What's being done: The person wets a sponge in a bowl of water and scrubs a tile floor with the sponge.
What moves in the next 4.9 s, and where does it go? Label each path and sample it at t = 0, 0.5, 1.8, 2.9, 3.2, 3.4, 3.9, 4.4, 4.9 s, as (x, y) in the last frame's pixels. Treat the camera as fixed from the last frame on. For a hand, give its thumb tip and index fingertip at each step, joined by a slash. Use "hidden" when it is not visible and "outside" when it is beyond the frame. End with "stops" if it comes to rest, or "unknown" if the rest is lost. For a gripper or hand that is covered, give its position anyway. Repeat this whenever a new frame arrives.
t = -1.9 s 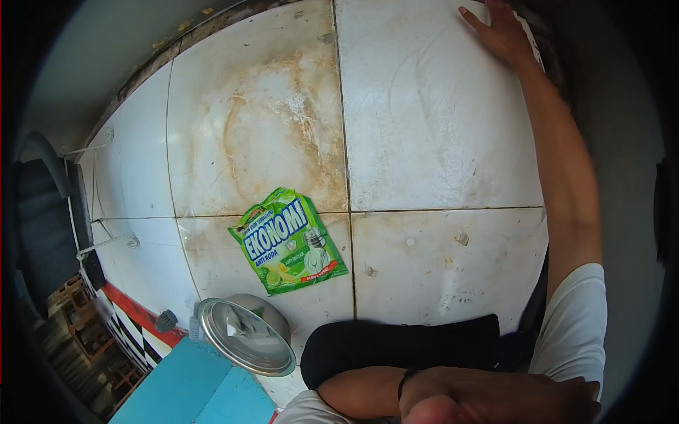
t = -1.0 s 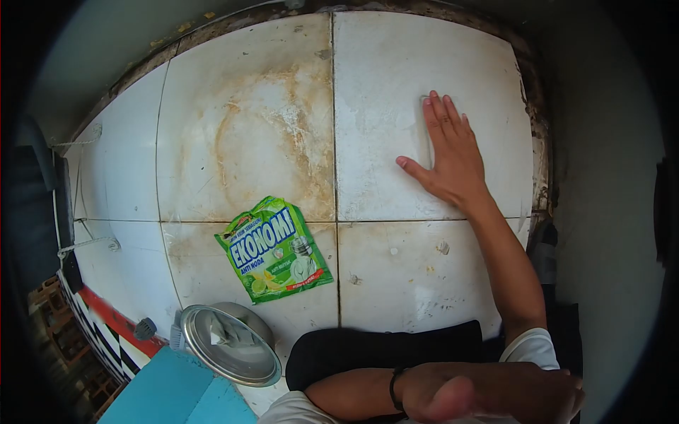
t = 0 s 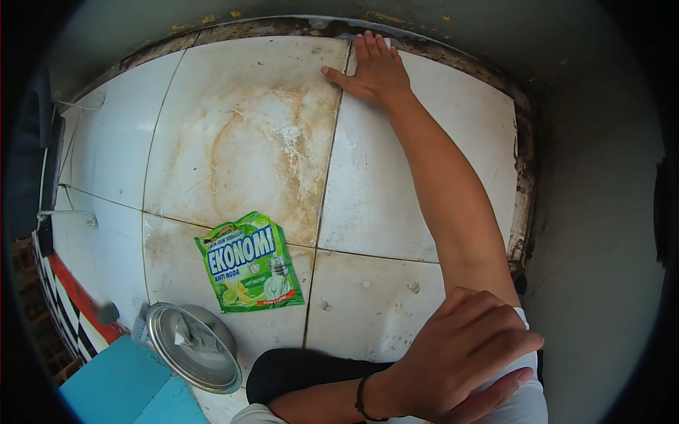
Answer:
thin gray-white sponge: (373, 52) (368, 174) (397, 176) (438, 91) (444, 126) (452, 226) (459, 96) (483, 131) (486, 236)
left hand: (521, 371)/(534, 337) (516, 380)/(522, 348) (512, 366)/(518, 333) (491, 393)/(478, 368) (479, 413)/(467, 374) (482, 419)/(472, 381) (483, 402)/(469, 367) (485, 406)/(474, 374) (485, 391)/(472, 364)
right hand: (323, 77)/(363, 39) (321, 205)/(363, 148) (344, 203)/(390, 152) (396, 108)/(432, 73) (403, 144)/(440, 106) (410, 244)/(449, 198) (425, 105)/(455, 77) (451, 142)/(481, 112) (449, 249)/(487, 210)

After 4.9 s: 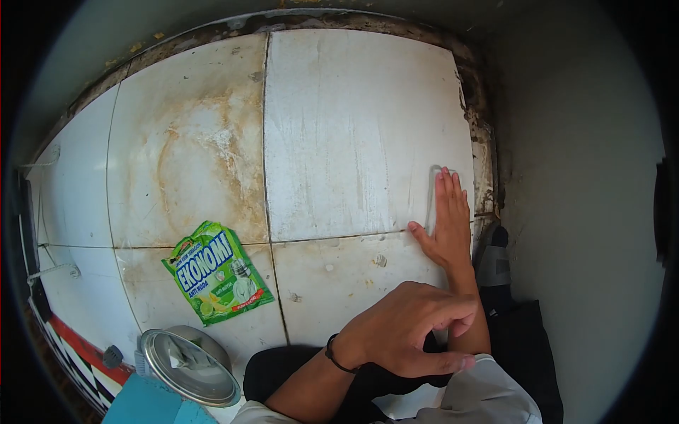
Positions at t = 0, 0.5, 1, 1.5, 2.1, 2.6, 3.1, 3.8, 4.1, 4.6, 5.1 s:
thin gray-white sponge: (445, 194) (439, 52) (461, 170) (454, 118) (448, 56) (442, 70) (434, 87) (428, 54) (354, 187) (418, 55) (329, 96)
left hand: (467, 363)/(447, 334) (461, 346)/(442, 322) (463, 358)/(448, 334) (461, 351)/(449, 328) (463, 349)/(453, 324) (463, 356)/(455, 330) (468, 348)/(450, 324) (461, 351)/(455, 324) (461, 360)/(456, 332) stops
right hand: (408, 214)/(440, 166) (411, 57)/(436, 38) (431, 185)/(458, 145) (424, 131)/(451, 98) (414, 54)/(443, 41) unknown

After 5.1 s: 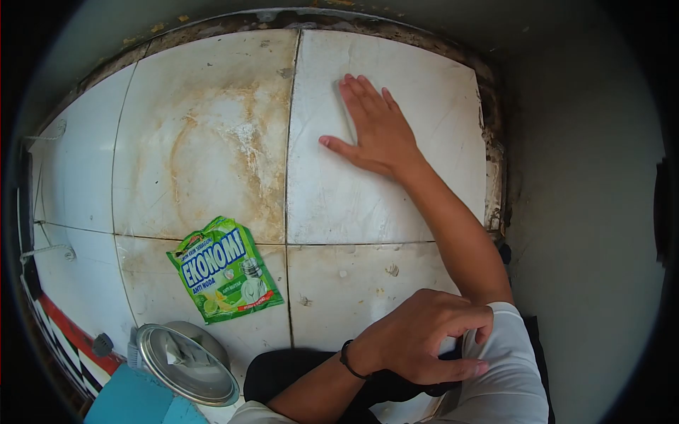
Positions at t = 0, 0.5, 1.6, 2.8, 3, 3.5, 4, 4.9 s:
thin gray-white sponge: (361, 103) (324, 90) (354, 44) (319, 65) (318, 37) (314, 49) (318, 123) (325, 141)
left hand: (476, 367)/(470, 342) (478, 373)/(473, 344) (457, 326)/(459, 297) (436, 318)/(437, 296) (429, 308)/(428, 285) (427, 310)/(430, 286) (426, 319)/(426, 293) (449, 315)/(451, 288)
right hand: (327, 142)/(351, 85) (289, 124)/(317, 66) (308, 67)/(345, 29) (273, 94)/(313, 45) (268, 62)/(309, 23) (266, 77)/(308, 34) (270, 156)/(309, 99) (286, 189)/(309, 123)

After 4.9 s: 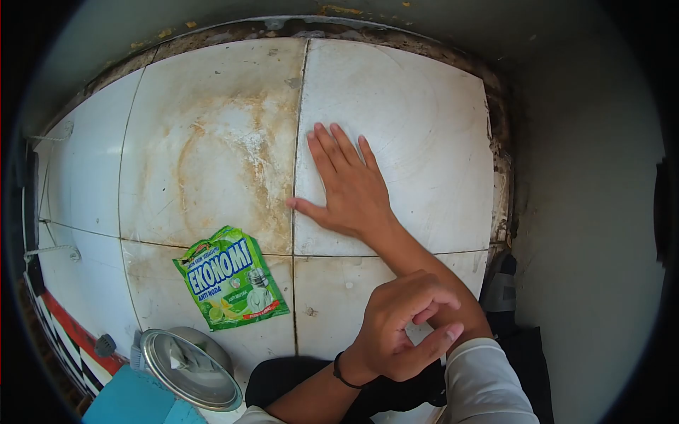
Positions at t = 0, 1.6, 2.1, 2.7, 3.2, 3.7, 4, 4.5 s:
thin gray-white sponge: (333, 154) hidden (407, 196) (448, 186) (465, 88) (436, 85) (416, 84) (459, 120)

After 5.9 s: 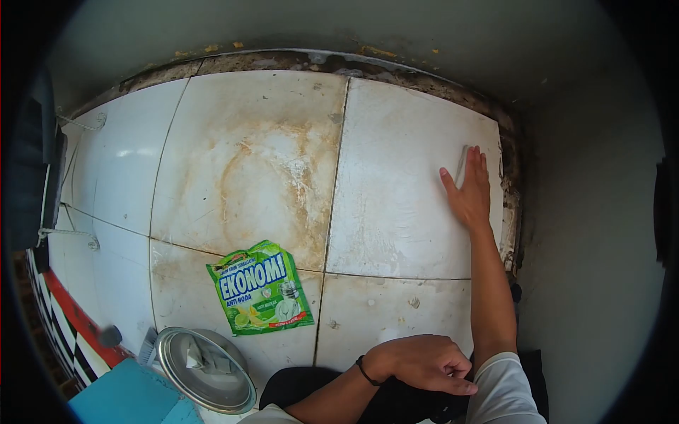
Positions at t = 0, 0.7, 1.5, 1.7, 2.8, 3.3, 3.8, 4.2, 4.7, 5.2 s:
thin gray-white sponge: (470, 169) (442, 151) (438, 131) (374, 112) (342, 175) (337, 236) (347, 156) (358, 127) (366, 238) (387, 162)
left hand: (472, 391)/(436, 380) (467, 392)/(439, 382) (462, 401)/(437, 390) (451, 404)/(424, 392) (447, 404)/(439, 391) (446, 401)/(436, 383) (437, 411)/(421, 417) (436, 418)/(419, 416) (445, 420)/(421, 418) (438, 415)/(420, 413)
right hand: (435, 172)/(468, 146) (404, 164)/(438, 130) (400, 140)/(434, 112) (337, 135)/(371, 96) (299, 208)/(335, 154) (295, 266)/(327, 210) (303, 186)/(342, 138) (312, 157)/(350, 114) (323, 266)/(357, 213) (343, 183)/(380, 141)

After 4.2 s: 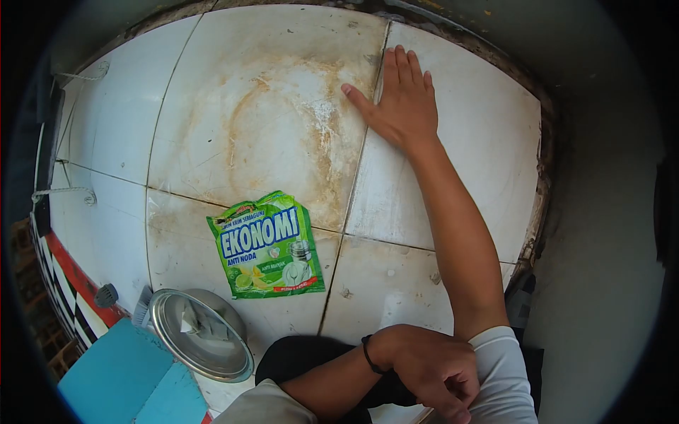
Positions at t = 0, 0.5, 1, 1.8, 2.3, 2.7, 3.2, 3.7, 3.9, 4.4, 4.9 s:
thin gray-white sponge: (400, 72) (398, 200) (430, 116) (444, 175) (478, 62) (465, 220) (504, 115) (520, 119) (527, 95) (511, 206) (528, 172)
left hand: (454, 423)/(433, 415) (461, 423)/(433, 417) (459, 421)/(435, 412) (462, 423)/(444, 412) (466, 417)/(444, 399) (464, 423)/(440, 398) (464, 411)/(447, 385) (468, 415)/(453, 392) (469, 407)/(453, 389) (467, 416)/(456, 396) (466, 415)/(465, 398)
right hand: (343, 99)/(391, 56) (343, 228)/(390, 169) (377, 132)/(424, 92) (394, 191)/(441, 148) (437, 62)/(472, 46) (419, 225)/(468, 189) (470, 111)/(504, 96) (487, 117)/(519, 101) (497, 86)/(524, 78) (476, 207)/(515, 182) (495, 169)/(532, 151)

